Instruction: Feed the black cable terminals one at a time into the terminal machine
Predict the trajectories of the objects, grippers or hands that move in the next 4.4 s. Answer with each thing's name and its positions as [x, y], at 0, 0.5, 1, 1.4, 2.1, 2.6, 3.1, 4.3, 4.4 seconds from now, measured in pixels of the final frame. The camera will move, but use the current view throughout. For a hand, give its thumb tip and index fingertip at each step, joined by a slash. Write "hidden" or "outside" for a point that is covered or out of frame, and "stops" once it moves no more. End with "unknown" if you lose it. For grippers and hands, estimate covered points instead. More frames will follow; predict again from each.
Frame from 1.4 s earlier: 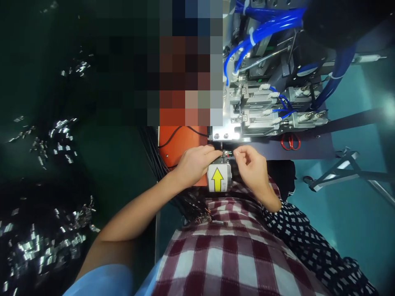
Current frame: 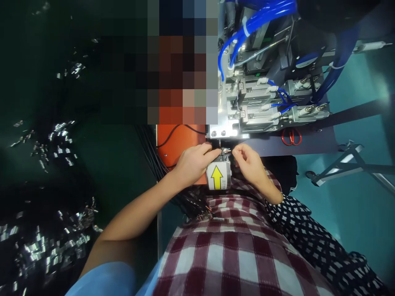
black cable with metal terminal: [223, 151] [223, 150] [226, 151] [227, 151] [197, 155] [178, 123] stops
left hand: [212, 154]/[219, 150] [213, 157]/[219, 152] [218, 159]/[221, 151] [217, 157]/[222, 152] [192, 168]/[188, 150] [191, 147]/[189, 131] [169, 173]/[171, 182] [231, 182]/[230, 184] [232, 178]/[234, 183]
right hand: [233, 149]/[233, 155] [229, 146]/[231, 153] [230, 145]/[231, 153] [228, 146]/[229, 152] [227, 145]/[229, 152] [251, 150]/[245, 155] [262, 154]/[257, 160] [234, 180]/[235, 172] [239, 176]/[239, 169]

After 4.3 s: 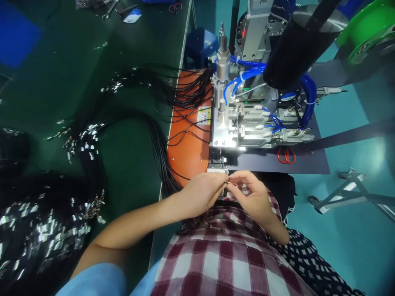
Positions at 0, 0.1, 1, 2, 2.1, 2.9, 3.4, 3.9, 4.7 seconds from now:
left hand: [227, 185]/[226, 189] [227, 181]/[229, 187] [227, 179]/[230, 180] [226, 172]/[224, 172] [226, 172]/[224, 173] [224, 172]/[219, 174] stops
right hand: [230, 185]/[231, 179] [234, 182]/[235, 176] [231, 179]/[234, 179] [221, 176]/[222, 180] [221, 177]/[222, 181] [223, 173]/[225, 177] stops

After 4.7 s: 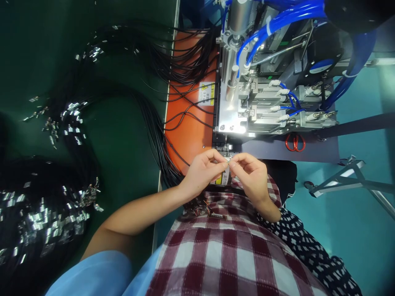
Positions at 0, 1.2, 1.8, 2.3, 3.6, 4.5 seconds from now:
black cable with metal terminal: [185, 161] [184, 161] [185, 161] [186, 162] [227, 148] [227, 148]
left hand: [231, 163]/[224, 165] [229, 161]/[224, 164] [232, 160]/[224, 164] [235, 165]/[232, 163] [213, 149]/[225, 148] [214, 149]/[223, 147]
right hand: [230, 161]/[231, 165] [229, 163]/[231, 166] [231, 162]/[231, 165] [233, 161]/[234, 168] [233, 147]/[235, 152] [233, 147]/[235, 151]

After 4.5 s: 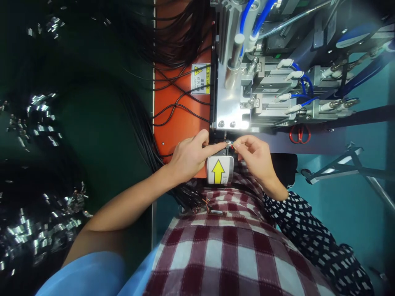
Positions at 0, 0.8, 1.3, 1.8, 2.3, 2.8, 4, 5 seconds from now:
left hand: [212, 147]/[222, 143] [214, 148]/[222, 143] [213, 145]/[214, 143] [213, 145]/[215, 145] [213, 145]/[215, 145] [211, 146]/[214, 145] [213, 145]/[218, 145] [206, 147]/[217, 144]
right hand: [234, 143]/[236, 148] [235, 143]/[235, 146] [235, 145]/[234, 146] [237, 143]/[236, 145] [237, 142]/[235, 139] [236, 142]/[235, 146] stops

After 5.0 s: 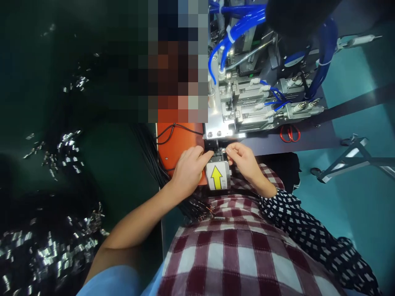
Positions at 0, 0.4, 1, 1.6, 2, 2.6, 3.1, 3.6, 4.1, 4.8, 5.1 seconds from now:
black cable with metal terminal: [218, 153] [223, 152] [224, 152] [207, 156] [202, 155] [182, 130] stops
black cable with metal terminal: hidden hidden hidden hidden hidden hidden [179, 187] [200, 176] [212, 190] [177, 173] [176, 173]
left hand: [202, 156]/[212, 152] [214, 159]/[223, 152] [214, 159]/[222, 153] [194, 171]/[201, 156] [198, 172]/[195, 154] [194, 149]/[194, 134] [168, 182]/[171, 190] [188, 172]/[186, 175] [212, 192]/[199, 200] [226, 168]/[231, 175] [226, 170]/[227, 182]
right hand: [225, 148]/[228, 153] [227, 145]/[227, 152] [226, 148]/[228, 153] [227, 149]/[228, 152] [225, 147]/[227, 151] [242, 147]/[238, 152] [254, 150]/[251, 155] [231, 183]/[228, 177] [242, 174]/[227, 174] [241, 163]/[236, 162] [230, 168]/[227, 169]

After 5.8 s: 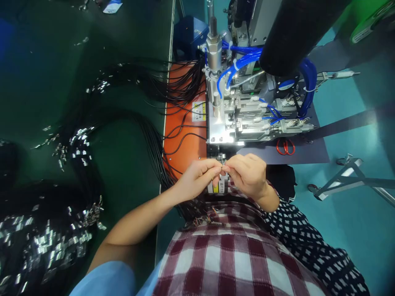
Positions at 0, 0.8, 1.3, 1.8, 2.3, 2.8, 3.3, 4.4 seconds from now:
left hand: [222, 167]/[223, 178] [225, 170]/[222, 175] [224, 170]/[226, 169] [222, 172]/[220, 174] [217, 167]/[216, 168] [215, 163]/[214, 165] [222, 165]/[217, 169] [223, 170]/[225, 169]
right hand: [225, 165]/[224, 169] [226, 166]/[229, 169] [228, 169]/[229, 175] [229, 171]/[231, 177] [222, 167]/[224, 173] [217, 165]/[219, 171] [216, 170]/[219, 175] [226, 171]/[228, 174]

